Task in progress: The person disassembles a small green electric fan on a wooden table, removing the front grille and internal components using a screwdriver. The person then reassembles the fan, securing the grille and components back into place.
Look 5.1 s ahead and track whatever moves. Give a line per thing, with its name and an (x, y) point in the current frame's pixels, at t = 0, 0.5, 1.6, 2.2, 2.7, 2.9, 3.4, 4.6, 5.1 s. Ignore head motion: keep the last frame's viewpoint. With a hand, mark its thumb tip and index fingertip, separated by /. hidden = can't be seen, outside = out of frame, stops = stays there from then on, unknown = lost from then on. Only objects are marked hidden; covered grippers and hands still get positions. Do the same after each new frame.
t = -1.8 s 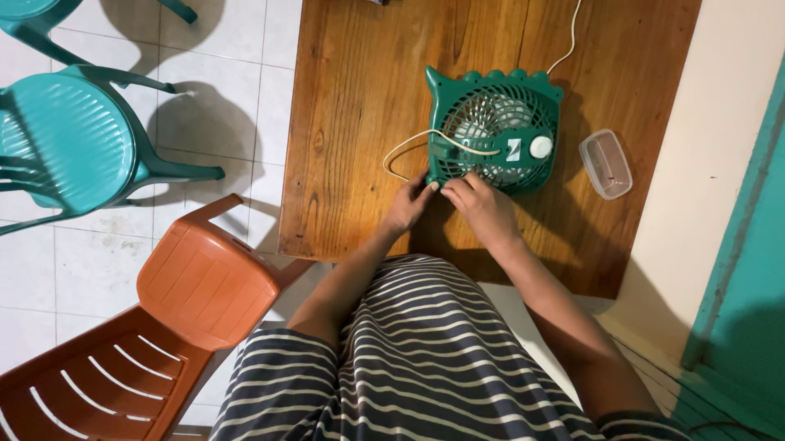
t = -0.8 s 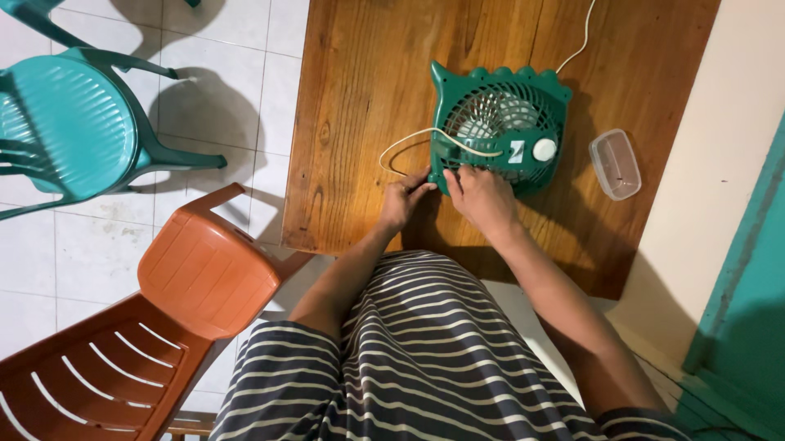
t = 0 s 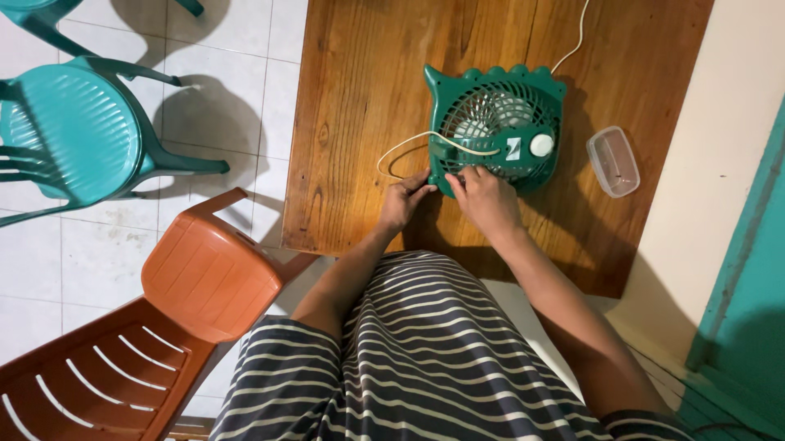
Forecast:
small green electric fan: (494, 130) (496, 130) (494, 129) (497, 133) (483, 133) (486, 128) (487, 115) (499, 137) (498, 139)
left hand: (431, 190)/(428, 172) (432, 190)/(429, 172) (431, 190)/(429, 172) (430, 188)/(427, 171) (406, 166)/(399, 146) (418, 177)/(406, 160) (434, 158)/(417, 139) (514, 194)/(510, 113) (512, 190)/(503, 118)
right hand: (448, 179)/(464, 183) (460, 199)/(455, 186) (450, 190)/(454, 179) (480, 191)/(483, 187) (601, 233)/(596, 225) (562, 225)/(557, 219) (568, 130)/(558, 129) (572, 148)/(549, 141) (569, 147)/(552, 141)

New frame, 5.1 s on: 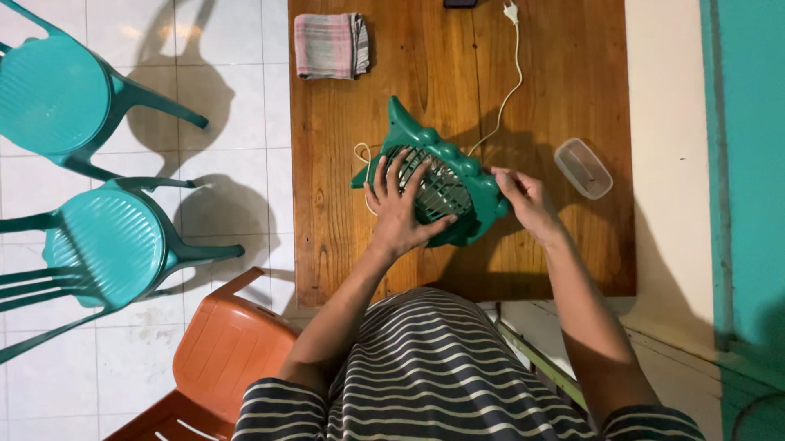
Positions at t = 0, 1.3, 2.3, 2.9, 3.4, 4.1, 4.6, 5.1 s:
small green electric fan: (433, 181) (415, 187) (424, 184) (427, 184) (426, 192) (432, 203) stops
clear plastic container: (583, 168) (583, 168) (583, 168) (584, 167) (494, 101) (465, 74) stops
small dark-handled screwdriver: hidden hidden (507, 255) hidden hidden hidden (535, 180) (539, 181)
left hand: (455, 224)/(430, 163) (448, 215)/(466, 170) (492, 224)/(501, 203) (458, 220)/(467, 210) (461, 224)/(465, 211) (457, 176)/(453, 158) (485, 181)/(479, 136) (485, 187)/(471, 144)
right hand: (502, 176)/(492, 172) (612, 181)/(612, 180) (493, 218)/(488, 221) (600, 184)/(599, 184) (524, 106)/(524, 106) (489, 95)/(486, 87) (499, 176)/(496, 159) (501, 180)/(508, 168)

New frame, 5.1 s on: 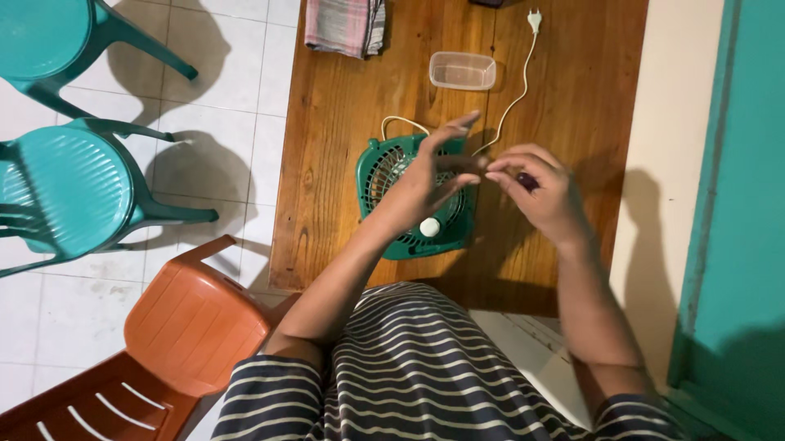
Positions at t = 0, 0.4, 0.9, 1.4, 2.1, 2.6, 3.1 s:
small green electric fan: (416, 196) (416, 196) (416, 196) (425, 182) (398, 173) (390, 145) (398, 140)
small dark-handled screwdriver: (526, 183) (538, 214) (547, 208) (494, 251) (468, 244) (465, 246) (515, 234)
left hand: (474, 180)/(467, 134) (488, 186)/(495, 162) (451, 197)/(448, 167) (406, 217)/(370, 163) (419, 240)/(423, 237) (384, 206)/(378, 197) (369, 219)/(346, 190)
right hand: (490, 176)/(498, 165) (504, 187)/(517, 185) (521, 185)/(528, 183) (491, 205)/(486, 205) (459, 204)/(457, 203) (444, 210)/(441, 211) (526, 190)/(524, 188)

